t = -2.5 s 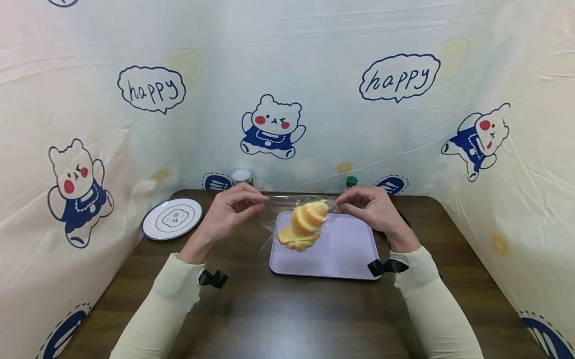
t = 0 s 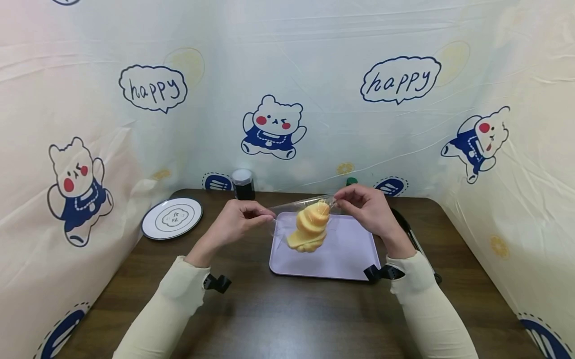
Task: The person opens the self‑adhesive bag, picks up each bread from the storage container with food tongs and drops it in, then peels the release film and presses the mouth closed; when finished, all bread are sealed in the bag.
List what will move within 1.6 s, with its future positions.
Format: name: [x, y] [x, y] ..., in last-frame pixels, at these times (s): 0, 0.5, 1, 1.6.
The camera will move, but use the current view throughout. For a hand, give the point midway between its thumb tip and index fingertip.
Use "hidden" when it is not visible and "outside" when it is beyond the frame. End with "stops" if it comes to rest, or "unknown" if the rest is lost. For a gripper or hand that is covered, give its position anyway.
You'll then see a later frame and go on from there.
clear plastic bag of bread: [306, 227] [278, 230] [250, 239] [240, 242]
left hand: [263, 218] [250, 200] [229, 204] [214, 208]
right hand: [328, 201] [320, 210] [328, 209] [334, 209]

